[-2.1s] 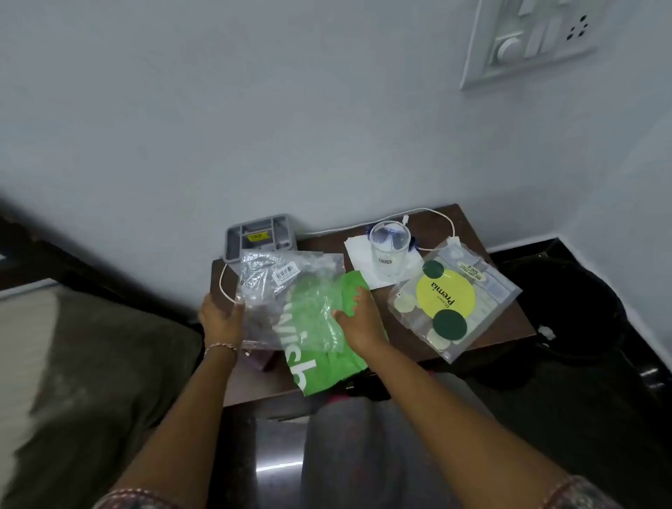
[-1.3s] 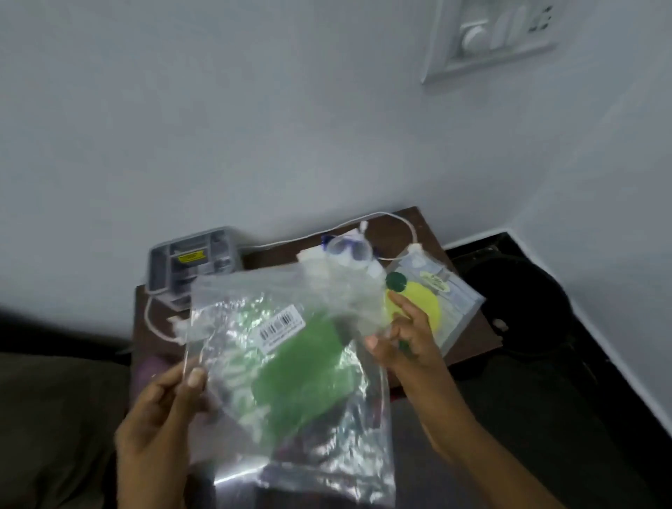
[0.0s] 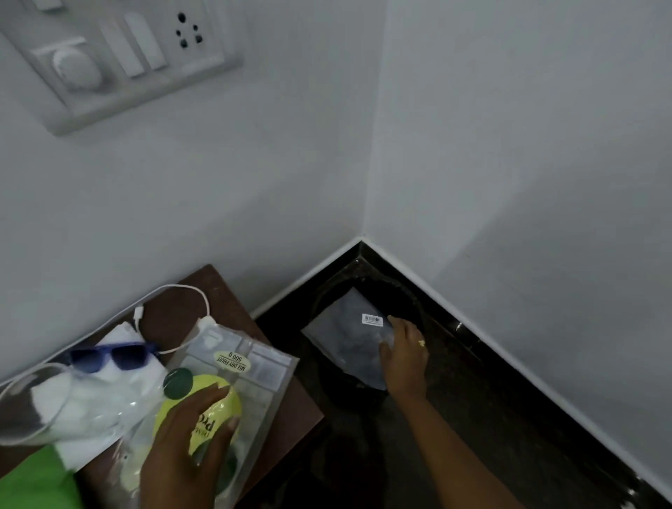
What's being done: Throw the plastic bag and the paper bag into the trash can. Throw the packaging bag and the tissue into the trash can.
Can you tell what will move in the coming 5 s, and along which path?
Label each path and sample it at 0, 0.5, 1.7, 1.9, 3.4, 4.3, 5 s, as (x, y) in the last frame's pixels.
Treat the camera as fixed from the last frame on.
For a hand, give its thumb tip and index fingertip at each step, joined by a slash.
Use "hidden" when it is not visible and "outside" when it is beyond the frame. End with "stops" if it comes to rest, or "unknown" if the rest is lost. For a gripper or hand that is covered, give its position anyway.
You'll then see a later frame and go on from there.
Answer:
clear plastic bag with barcode: (352, 336) (349, 379) stops
green paper bag: (40, 483) (40, 483) (275, 343) (364, 301) (357, 359) stops
clear Premia packaging bag: (210, 415) (210, 415) (210, 415) (210, 415) (222, 426) (378, 299) (381, 313)
left hand: (242, 424)/(233, 392) outside (211, 400)/(204, 395) (313, 345)/(299, 318) (155, 505)/(153, 494) (337, 330)/(302, 310) (319, 392)/(299, 358)
right hand: (383, 343)/(391, 321) (123, 506)/(126, 478) (353, 376)/(360, 344) (413, 336)/(425, 314) (267, 386)/(262, 376) (427, 315)/(432, 311) (388, 373)/(398, 360)

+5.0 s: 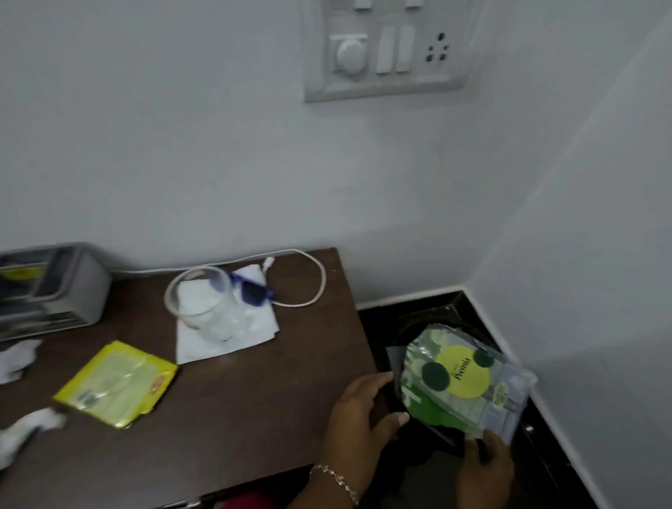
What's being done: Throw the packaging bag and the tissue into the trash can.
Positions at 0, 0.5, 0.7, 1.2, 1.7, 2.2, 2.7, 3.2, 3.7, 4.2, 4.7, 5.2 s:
yellow sachet: (118, 383) (118, 383) (118, 383) (134, 413) (316, 406) (455, 362) (444, 373) (430, 374) stops
twisted white tissue: (26, 430) (26, 430) (26, 430) (26, 430) (26, 430) (26, 430) (26, 430) (26, 430) (26, 430) (60, 411) (33, 457) (6, 456)
crumpled white tissue: (15, 360) (15, 360) (15, 360) (15, 360) (15, 360) (15, 360) (15, 360) (15, 360) (15, 360) (15, 360) (15, 360) (35, 354)
left hand: (414, 416)/(407, 373) (112, 438)/(85, 427) (113, 423)/(95, 420) (102, 437)/(107, 436) (292, 424)/(297, 414) (416, 352)/(414, 340) (367, 377)/(370, 364) (192, 417)/(191, 398) outside outside outside outside
right hand: (462, 440)/(476, 432) (191, 411)/(189, 398) (141, 381)/(153, 353) (159, 427)/(158, 420) (340, 436)/(337, 431) (472, 388)/(477, 389) (419, 390)/(429, 378) (410, 342)/(420, 334) (11, 450)/(2, 414) (29, 439)/(16, 443) outside (19, 359)/(11, 362)

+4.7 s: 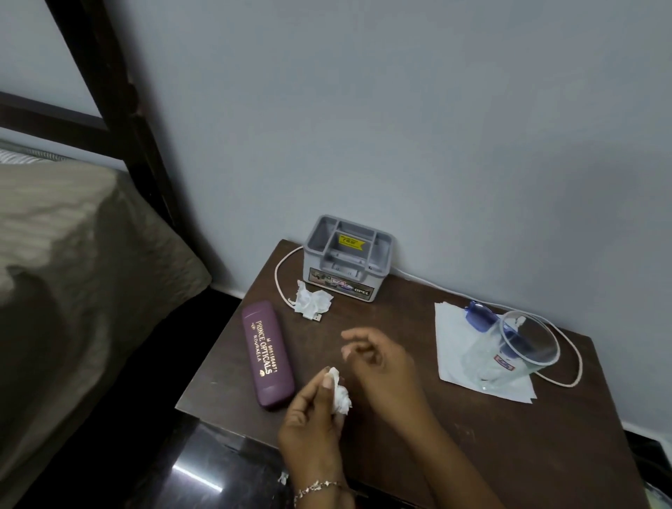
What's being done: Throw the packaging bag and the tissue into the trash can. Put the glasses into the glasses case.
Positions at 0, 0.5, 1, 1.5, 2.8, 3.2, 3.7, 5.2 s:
twisted white tissue: (339, 394) (323, 382) (384, 405) (497, 498) outside stops
crumpled white tissue: (312, 302) (326, 303) (388, 388) (505, 474) outside stops
clear drinking glass: (509, 352) (509, 352) (509, 352) (509, 352) (509, 352) (509, 352) (514, 348) (367, 302)
left hand: (329, 376)/(330, 369) (304, 364)/(308, 358) (379, 373)/(385, 361) (552, 501)/(559, 489) outside (537, 431)/(525, 432) (535, 387)/(509, 340) (413, 378)/(410, 361)
right hand: (346, 354)/(339, 335) (332, 305)/(324, 304) (398, 404)/(386, 406) (553, 503)/(550, 484) outside outside (503, 373)/(509, 338) (456, 362)/(478, 341)

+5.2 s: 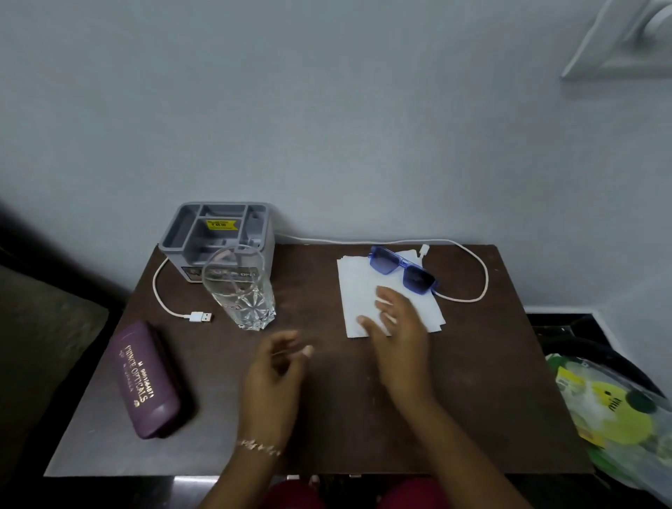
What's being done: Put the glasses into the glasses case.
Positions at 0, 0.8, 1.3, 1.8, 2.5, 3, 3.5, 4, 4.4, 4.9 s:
blue sunglasses: (402, 271) (404, 271) (402, 354) stops
purple glasses case: (145, 378) (145, 378) (145, 378) (145, 378) (182, 390) (305, 409) (290, 411) (289, 411) (286, 409) (277, 405)
left hand: (309, 351)/(300, 335) (371, 249)/(368, 245) (364, 343)/(362, 343) (216, 358)/(215, 353) (140, 361)/(145, 348) (270, 451)/(254, 369) (272, 448)/(258, 376) (270, 453)/(261, 379) (257, 449)/(226, 374) (239, 457)/(221, 364)
right hand: (358, 318)/(373, 290) (443, 277)/(439, 269) (439, 346)/(435, 340) (313, 380)/(319, 360) (191, 438)/(202, 386) (346, 439)/(331, 376) (312, 469)/(296, 408) (308, 441)/(294, 400) (340, 445)/(332, 388) (326, 369)/(339, 363)

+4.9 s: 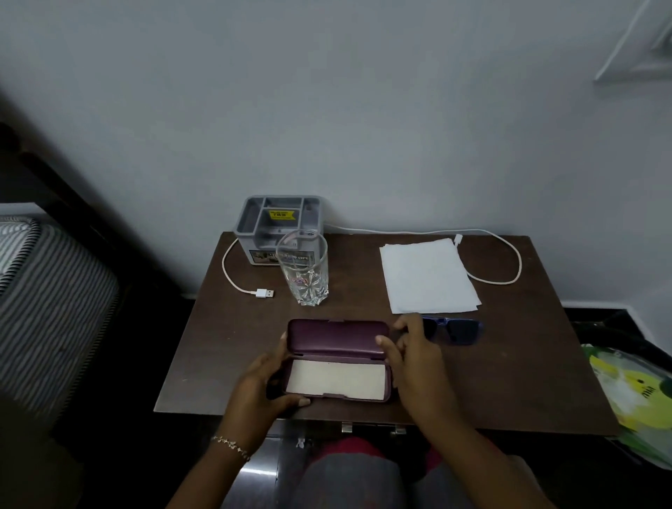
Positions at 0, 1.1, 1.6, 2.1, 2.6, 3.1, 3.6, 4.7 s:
blue sunglasses: (445, 330) (446, 329) (465, 327) (350, 346) (336, 375) (339, 376) (339, 376) hidden
purple glasses case: (337, 364) (338, 364) (338, 364) (338, 364) (338, 364) (339, 364) (338, 366) (312, 363)
left hand: (306, 406)/(289, 329) (425, 332)/(411, 304) (434, 313)/(423, 293) (300, 338)/(304, 324) (297, 368)/(299, 356) (284, 370)/(281, 347) (287, 365)/(289, 343) (268, 363)/(265, 343)
right hand: (379, 335)/(390, 331) (484, 333)/(494, 318) (500, 330)/(501, 315) (398, 345)/(391, 332) (379, 374)/(378, 382) (391, 364)/(388, 355) (393, 367)/(385, 337) (351, 364)/(358, 343)

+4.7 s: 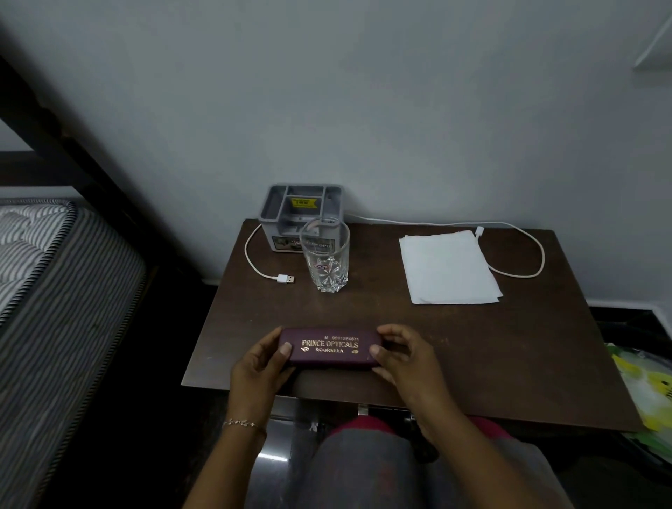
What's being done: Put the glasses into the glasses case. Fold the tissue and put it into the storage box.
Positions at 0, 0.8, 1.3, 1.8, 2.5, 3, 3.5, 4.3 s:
clear drinking glass: (326, 255) (326, 255) (326, 255) (326, 255) (326, 255) (337, 252) (436, 204) (441, 213)
purple glasses case: (331, 347) (272, 318) stops
flat white paper napkins: (448, 269) (448, 269) (448, 269) (449, 274) (463, 297) stops
left hand: (288, 346)/(284, 327) (252, 330)/(228, 297) (390, 318)/(392, 283) (443, 329)/(430, 286) (377, 289)/(330, 259) (354, 272)/(324, 248) (444, 227)/(413, 208) (302, 210)/(268, 203)
right hand: (369, 350)/(376, 329) (304, 342)/(320, 295) (440, 290)/(441, 271) (450, 309)/(451, 291) (400, 316)/(421, 273) (341, 272)/(346, 247) (431, 239)/(438, 210) (385, 261)/(400, 246)

